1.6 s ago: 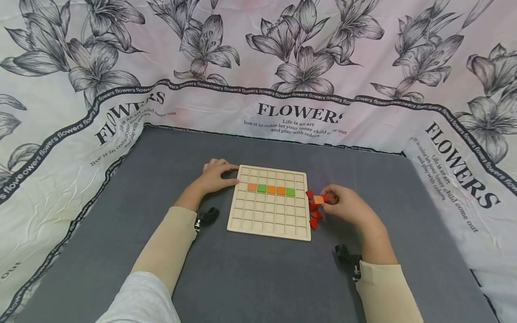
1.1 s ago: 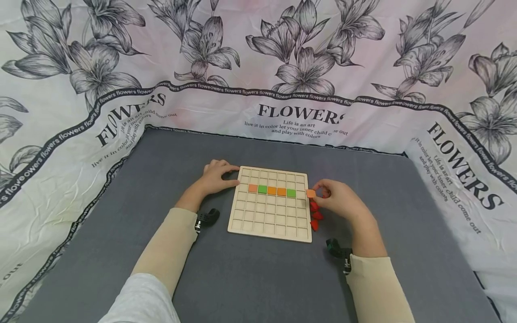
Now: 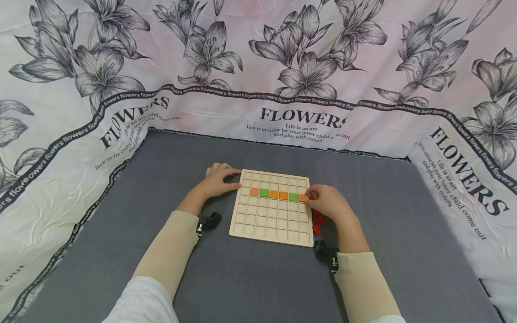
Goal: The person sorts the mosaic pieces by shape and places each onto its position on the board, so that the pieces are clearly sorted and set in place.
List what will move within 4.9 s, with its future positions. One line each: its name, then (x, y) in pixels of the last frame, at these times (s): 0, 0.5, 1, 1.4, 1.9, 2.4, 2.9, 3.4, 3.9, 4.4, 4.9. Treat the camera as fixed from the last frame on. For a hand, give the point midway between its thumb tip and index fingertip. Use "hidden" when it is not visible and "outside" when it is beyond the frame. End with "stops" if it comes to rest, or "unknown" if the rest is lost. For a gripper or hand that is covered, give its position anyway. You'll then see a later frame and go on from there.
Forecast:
red quarter-circle tile: (312, 199) (312, 199) (312, 199) (312, 199) (312, 199) (313, 197) (317, 186) (303, 184) (292, 183) (273, 183) (257, 191)
right hand: (308, 198) (308, 198) (315, 189) (321, 190) (316, 199) (316, 198) (319, 189) (309, 187) (299, 187) (279, 185) (262, 191)

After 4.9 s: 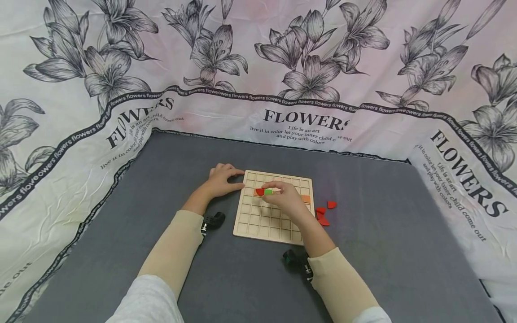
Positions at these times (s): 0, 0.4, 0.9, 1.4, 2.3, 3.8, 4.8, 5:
red quarter-circle tile: (331, 205) (331, 205) (331, 205) (331, 205) hidden (332, 196) (298, 179) (286, 181)
right hand: (266, 192) (262, 200) (261, 202) (263, 199) (304, 183) (335, 196) (303, 182) (293, 183)

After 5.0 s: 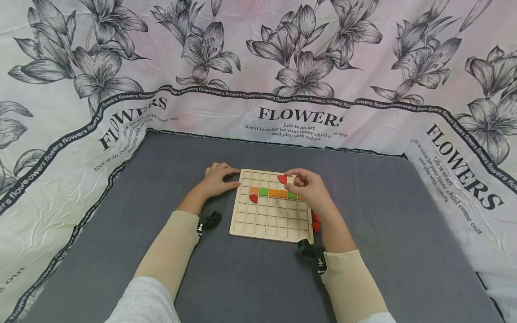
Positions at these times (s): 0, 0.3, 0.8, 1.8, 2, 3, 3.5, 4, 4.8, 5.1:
red quarter-circle tile: (282, 179) (271, 185) (264, 197) stops
red quarter-circle tile: (317, 207) (317, 207) (317, 207) (317, 207) (317, 207) (317, 207) (317, 207) (315, 204) (313, 195) (314, 195)
right hand: (288, 181) (276, 186) (269, 197) (268, 201) (267, 200) (315, 187) (322, 208) (321, 206) (318, 203) (321, 198)

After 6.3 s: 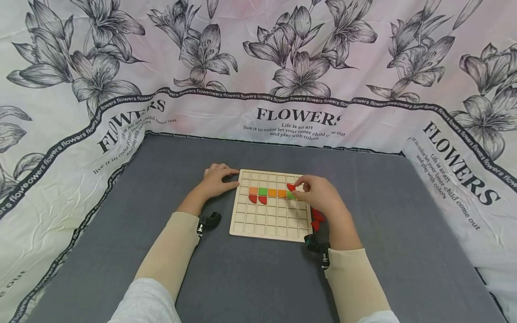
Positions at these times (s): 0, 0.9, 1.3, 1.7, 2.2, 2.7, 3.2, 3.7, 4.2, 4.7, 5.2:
red quarter-circle tile: (291, 188) (273, 202) stops
red quarter-circle tile: (316, 214) (316, 214) (316, 214) (316, 214) (316, 214) (316, 214) (314, 210) (315, 201) (313, 184) (289, 196) (282, 201)
right hand: (297, 189) (278, 204) (277, 204) (281, 195) (307, 186) (316, 208) (317, 212) (318, 202) (315, 184) (295, 195) (288, 201)

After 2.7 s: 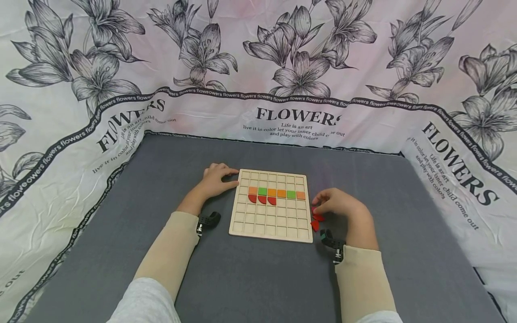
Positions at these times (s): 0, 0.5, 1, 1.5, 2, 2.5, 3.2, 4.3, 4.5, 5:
red quarter-circle tile: (315, 212) (313, 210) (315, 200) (313, 184) (289, 195) (282, 201) stops
red quarter-circle tile: (318, 218) (318, 218) (318, 218) (318, 218) (318, 218) (318, 218) (318, 218) (318, 218) (318, 218) (317, 202)
right hand: (316, 208) (316, 212) (317, 202) (315, 184) (295, 195) (287, 201) (289, 201) (306, 196) (316, 205) (322, 203)

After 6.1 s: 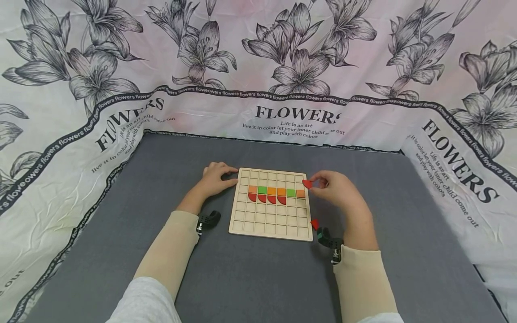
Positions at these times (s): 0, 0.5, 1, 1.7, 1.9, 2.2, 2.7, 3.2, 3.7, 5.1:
red quarter-circle tile: (308, 184) (293, 200) stops
red quarter-circle tile: (315, 223) (315, 223) (315, 223) (315, 223) (315, 223) (315, 223) (315, 223) (313, 217) (307, 197) hidden
right hand: (313, 186) (300, 200) (298, 203) (298, 204) (297, 203) (306, 200) (317, 225) (316, 221) (313, 200) unknown

